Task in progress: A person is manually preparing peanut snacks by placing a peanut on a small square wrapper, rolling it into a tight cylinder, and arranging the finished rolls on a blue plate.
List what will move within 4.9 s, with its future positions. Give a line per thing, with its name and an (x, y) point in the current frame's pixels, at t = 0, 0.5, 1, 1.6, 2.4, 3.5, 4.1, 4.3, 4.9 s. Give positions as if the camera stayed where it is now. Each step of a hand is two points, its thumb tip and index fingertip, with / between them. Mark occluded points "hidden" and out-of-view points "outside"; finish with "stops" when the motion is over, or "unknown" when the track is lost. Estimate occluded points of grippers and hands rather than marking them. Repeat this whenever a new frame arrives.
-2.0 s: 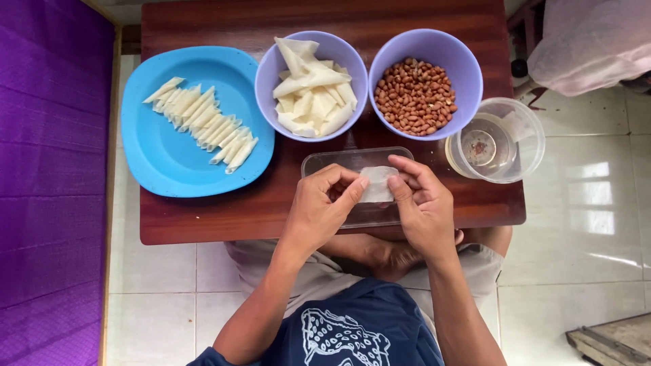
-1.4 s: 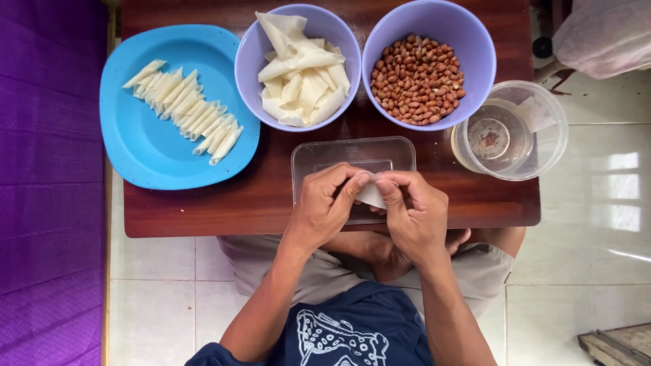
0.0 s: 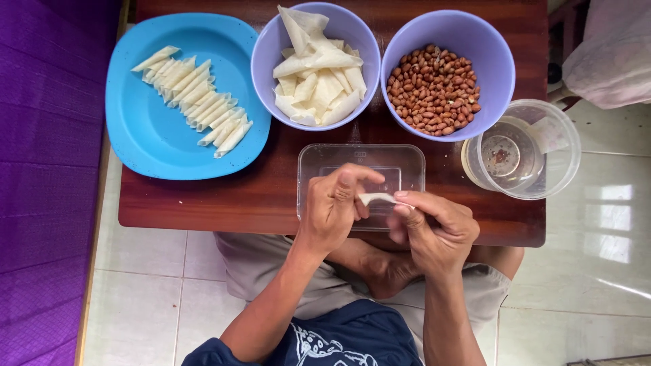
small white square wrapper: (377, 198) (374, 172) (373, 175) stops
left hand: (345, 170)/(380, 187) (379, 175)/(377, 168) (361, 154)/(376, 148) (377, 167)/(381, 163) (355, 154)/(361, 163) (352, 167)/(356, 169) (342, 165)/(362, 165) (345, 163)/(363, 162) (354, 158)/(355, 162)
right hand: (393, 206)/(396, 200) (389, 182)/(414, 151) (393, 161)/(394, 155) (390, 164)/(388, 157) (398, 162)/(393, 155) (390, 165)/(388, 157) (393, 165)/(390, 157) stops

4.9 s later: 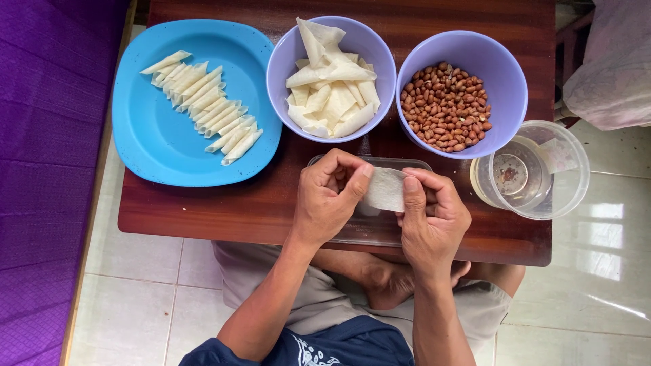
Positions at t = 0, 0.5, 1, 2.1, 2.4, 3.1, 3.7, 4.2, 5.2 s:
small white square wrapper: (386, 189) (395, 185) (388, 177) (401, 176) (416, 186) (373, 196) (384, 189) stops
left hand: (368, 170)/(369, 174) (375, 172)/(388, 169) (389, 189)/(391, 180) (359, 167)/(367, 160) (329, 177)/(342, 172) (362, 203)/(362, 190) (367, 184)/(369, 178) (419, 116)/(419, 106) (430, 115)/(432, 110)
right hand: (410, 177)/(407, 170) (425, 177)/(421, 168) (410, 180)/(412, 165) (422, 178)/(420, 173) (429, 195)/(435, 187) (374, 207)/(374, 196) (410, 192)/(408, 175) (433, 96)/(433, 80) (478, 74)/(473, 65)

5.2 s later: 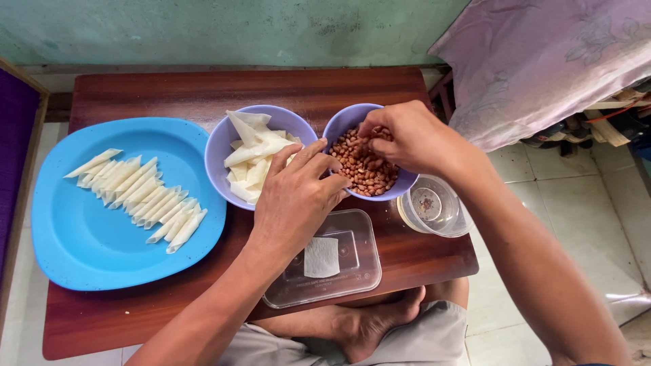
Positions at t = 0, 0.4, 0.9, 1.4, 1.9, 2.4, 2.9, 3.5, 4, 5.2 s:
small white square wrapper: (321, 257) (321, 257) (321, 257) (321, 257) (321, 257) (321, 257) (321, 257) (321, 257) (321, 257) (295, 267)
single red peanut: hidden hidden hidden hidden hidden hidden hidden (380, 188) hidden (296, 274)
left hand: (345, 186)/(346, 182) (345, 188)/(348, 184) (346, 186)/(350, 183) (346, 186)/(350, 183) (349, 188)/(351, 184) (348, 189)/(351, 184) (348, 189)/(349, 183) (370, 198)/(351, 172) (335, 243)/(338, 228) (303, 286)/(301, 289)
right hand: (373, 147)/(368, 140) (383, 142)/(369, 140) (387, 159)/(394, 151) (388, 155)/(385, 156) (387, 159)/(387, 151) (376, 171)/(376, 167) (385, 159)/(379, 158) (391, 189)/(380, 185) (340, 274)/(337, 266) (306, 273)/(300, 265)

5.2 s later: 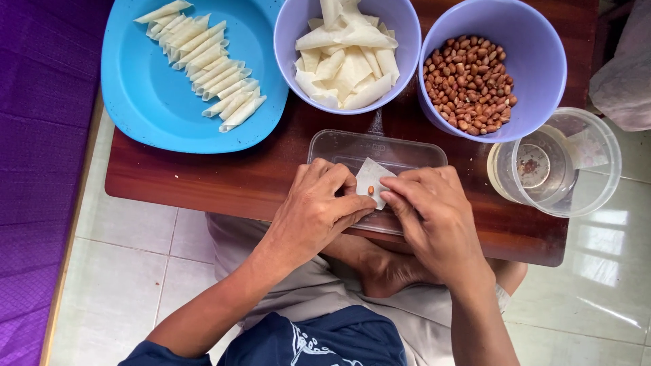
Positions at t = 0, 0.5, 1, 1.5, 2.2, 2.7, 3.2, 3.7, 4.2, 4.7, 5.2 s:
small white square wrapper: (373, 182) (372, 181) (375, 183) (374, 179) (380, 183) (387, 184) (393, 185) stops
right hand: (383, 192)/(379, 182) (383, 208)/(379, 200) (383, 217)/(379, 196) (383, 209)/(379, 198) (383, 210)/(377, 204) (384, 206)/(383, 200) (385, 205)/(387, 202) (386, 205)/(388, 202) (389, 205)/(388, 201) stops

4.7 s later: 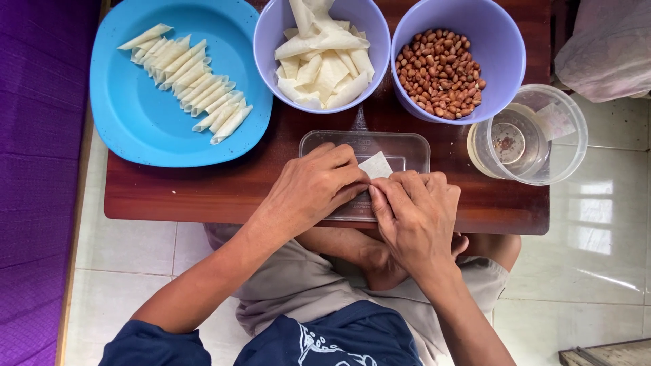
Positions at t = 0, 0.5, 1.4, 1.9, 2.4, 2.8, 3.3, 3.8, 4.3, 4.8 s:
small white square wrapper: (374, 168) (375, 167) (370, 164) (368, 161) (367, 161) (362, 164) (363, 164) (360, 163) (358, 164) (368, 160)
left hand: (364, 184)/(355, 184) (362, 183)/(357, 181) (361, 177)/(355, 175) (362, 173)/(355, 172) (359, 171)/(354, 171) (358, 177)/(354, 170) (357, 173)/(352, 170) (355, 169)/(351, 168) (355, 171)/(350, 170) (367, 179)/(364, 162)
right hand: (373, 185)/(373, 184) (373, 184)/(373, 182) (372, 176)/(373, 174) (374, 171)/(372, 170) (373, 172)/(372, 168) (370, 168)/(370, 167) (370, 170)/(369, 172) (368, 164)/(365, 162) (366, 168)/(367, 165) (377, 162)/(371, 161)

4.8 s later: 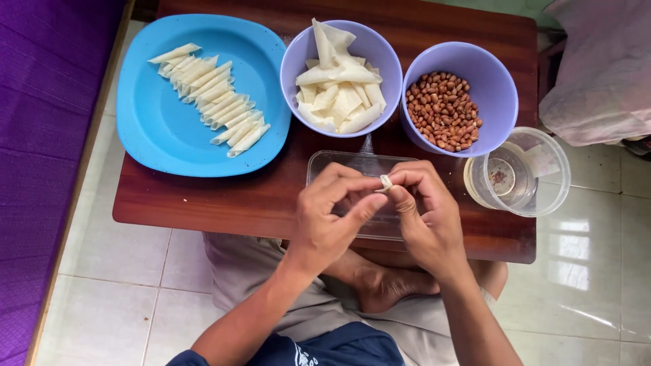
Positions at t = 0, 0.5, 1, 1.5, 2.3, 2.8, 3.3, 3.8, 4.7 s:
small white square wrapper: (384, 184) (393, 197) (381, 192) (369, 213) (370, 206) (427, 197) (423, 200) (307, 194) (139, 39)
left hand: (383, 201)/(381, 185) (394, 205)/(388, 188) (387, 203)/(385, 190) (375, 227)/(354, 216) (380, 220)/(381, 206) (403, 208)/(405, 202) (393, 208)/(388, 190) (311, 203)/(307, 187) (119, 55)/(117, 43)
right hand: (392, 186)/(385, 185) (394, 195)/(386, 211) (385, 201)/(386, 197) (381, 239)/(371, 220) (374, 217)/(370, 211) (420, 203)/(405, 200) (424, 204)/(409, 195) (309, 205)/(307, 196) (172, 23)/(158, 22)

